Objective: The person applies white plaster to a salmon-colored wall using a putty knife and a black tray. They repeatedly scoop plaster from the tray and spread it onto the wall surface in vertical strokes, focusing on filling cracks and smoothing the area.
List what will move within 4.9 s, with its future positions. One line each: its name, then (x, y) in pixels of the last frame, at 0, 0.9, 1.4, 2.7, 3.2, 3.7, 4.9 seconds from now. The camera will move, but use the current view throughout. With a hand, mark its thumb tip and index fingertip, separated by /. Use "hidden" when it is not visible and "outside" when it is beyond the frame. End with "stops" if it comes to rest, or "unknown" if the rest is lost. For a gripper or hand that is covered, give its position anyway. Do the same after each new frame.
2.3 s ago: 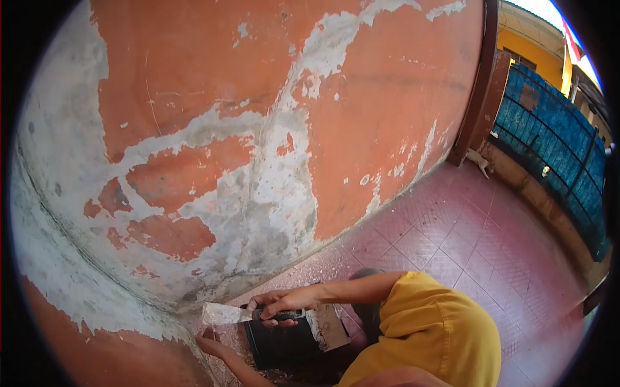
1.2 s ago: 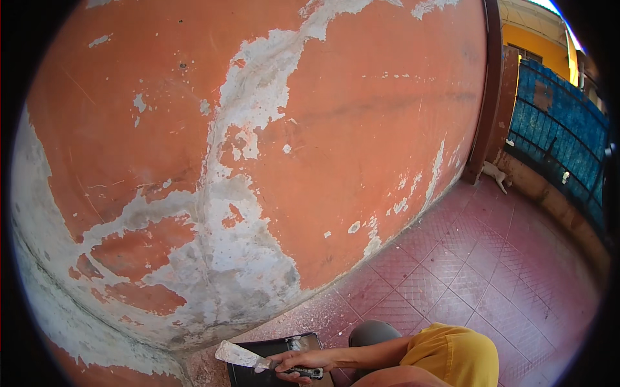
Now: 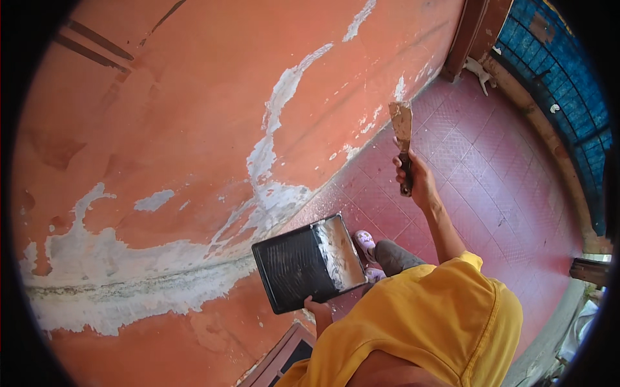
putty knife with black handle: (403, 145) (352, 77) (345, 70) (361, 71) (359, 60) (350, 63) (373, 71)
black paint tray with plaster: (310, 263) (343, 218) (330, 219) (333, 219) (337, 215) stops
left hand: (309, 296)/(310, 289) (327, 256)/(327, 254) (312, 254)/(311, 252) (316, 253)/(315, 253) (315, 248)/(314, 248) stops
right hand: (410, 148)/(394, 149) (355, 91)/(356, 76) (347, 85)/(347, 70) (360, 85)/(361, 73) (364, 68)/(360, 62) (349, 68)/(349, 62) (375, 68)/(368, 68)

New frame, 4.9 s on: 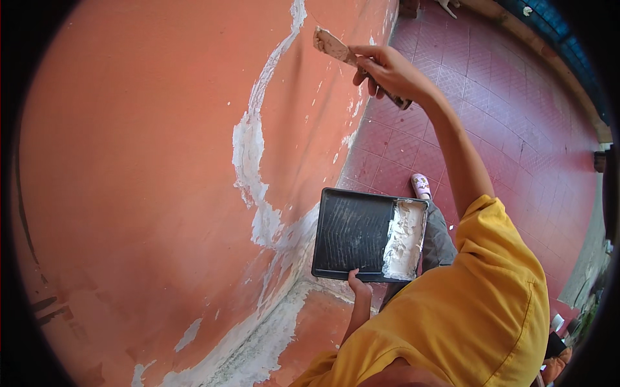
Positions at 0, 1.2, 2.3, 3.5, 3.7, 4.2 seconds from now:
putty knife with black handle: (355, 61) (333, 42) (291, 118) (317, 52) (314, 93) (341, 21)
right hand: (357, 57)/(345, 59) (345, 49)/(332, 41) (320, 141)/(301, 120) (335, 64)/(320, 53) (346, 95)/(329, 85) (354, 27)/(339, 16)

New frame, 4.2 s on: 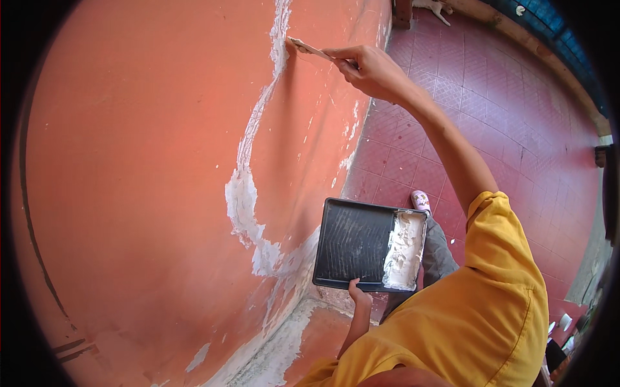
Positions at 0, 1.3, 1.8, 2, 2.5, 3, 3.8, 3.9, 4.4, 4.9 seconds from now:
putty knife with black handle: (325, 56) (326, 57) (313, 82) (305, 78) (302, 76) (309, 75) (304, 77) (311, 80) (310, 82) (315, 79)
black paint tray with plaster: (370, 246) (371, 246) (366, 251) (365, 252) (362, 253) stops
right hand: (339, 63)/(323, 51) (340, 76)/(326, 56) (313, 101)/(313, 82) (305, 97)/(304, 78) (298, 93)/(298, 78) (306, 95)/(305, 75) (302, 99)/(301, 78) (306, 100)/(306, 79) (305, 98)/(305, 79) (308, 97)/(310, 75)

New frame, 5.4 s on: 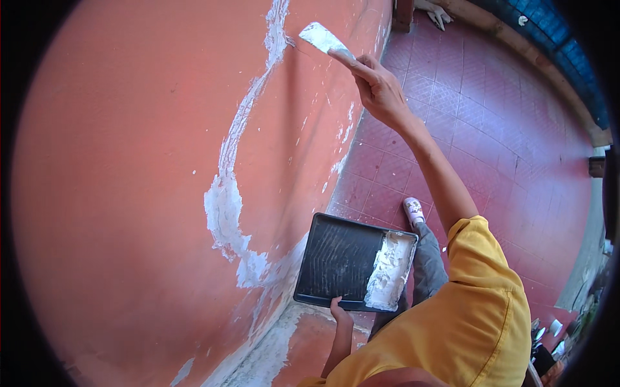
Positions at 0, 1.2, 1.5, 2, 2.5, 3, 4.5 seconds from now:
putty knife with black handle: (337, 52) (323, 54) (329, 57) (332, 62) (332, 65) (328, 64) (302, 82)
black paint tray with plaster: (356, 263) (374, 246) (373, 247) (371, 249) (370, 249) (367, 247) (351, 237)
left hand: (339, 296)/(338, 293) (362, 281)/(359, 278) (361, 281)/(358, 278) (360, 284)/(357, 281) (360, 283)/(357, 280) (354, 282)/(353, 278) (326, 268)/(325, 267)
right hand: (357, 76)/(334, 52) (346, 79)/(321, 59) (351, 81)/(326, 61) (351, 86)/(329, 66) (347, 89)/(328, 67) (345, 86)/(326, 63) (297, 106)/(300, 81)

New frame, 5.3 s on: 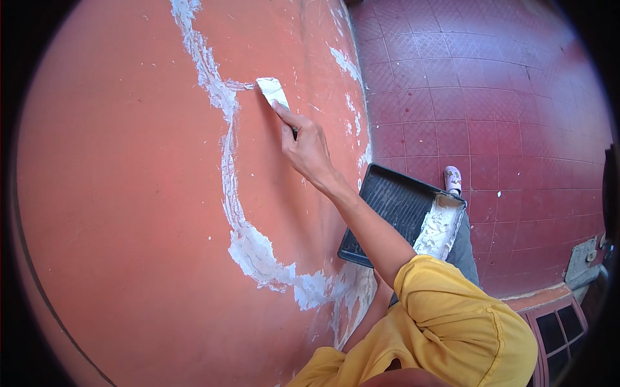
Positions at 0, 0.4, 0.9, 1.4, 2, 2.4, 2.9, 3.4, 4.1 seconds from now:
putty knife with black handle: (279, 104) (287, 109) (284, 106) (284, 105) (276, 105) (281, 104) (284, 103) (283, 99) (299, 110)
right hand: (285, 127)/(273, 105) (292, 131)/(282, 107) (288, 130)/(279, 106) (292, 127)/(282, 106) (290, 127)/(277, 107) (296, 124)/(284, 104) (298, 123)/(285, 104) (299, 121)/(286, 102) (306, 124)/(297, 107)

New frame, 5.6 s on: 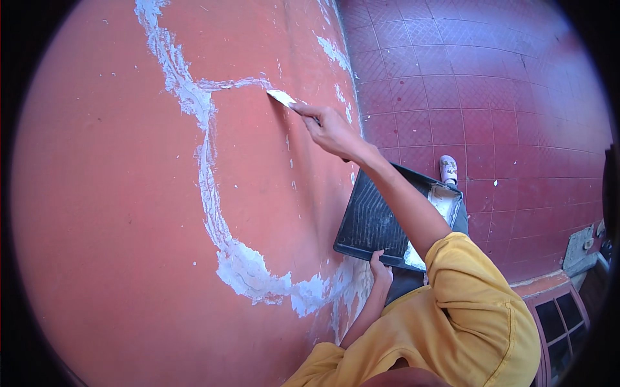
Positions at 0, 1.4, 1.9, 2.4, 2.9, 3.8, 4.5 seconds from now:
putty knife with black handle: (293, 104) (300, 75) (297, 69) (307, 79) (307, 73) (303, 59) (296, 59)
right hand: (305, 111)/(290, 97) (328, 77)/(295, 70) (325, 77)/(298, 69) (320, 80)/(305, 73) (308, 67)/(298, 71) (302, 51)/(295, 58) (296, 52)/(291, 59)

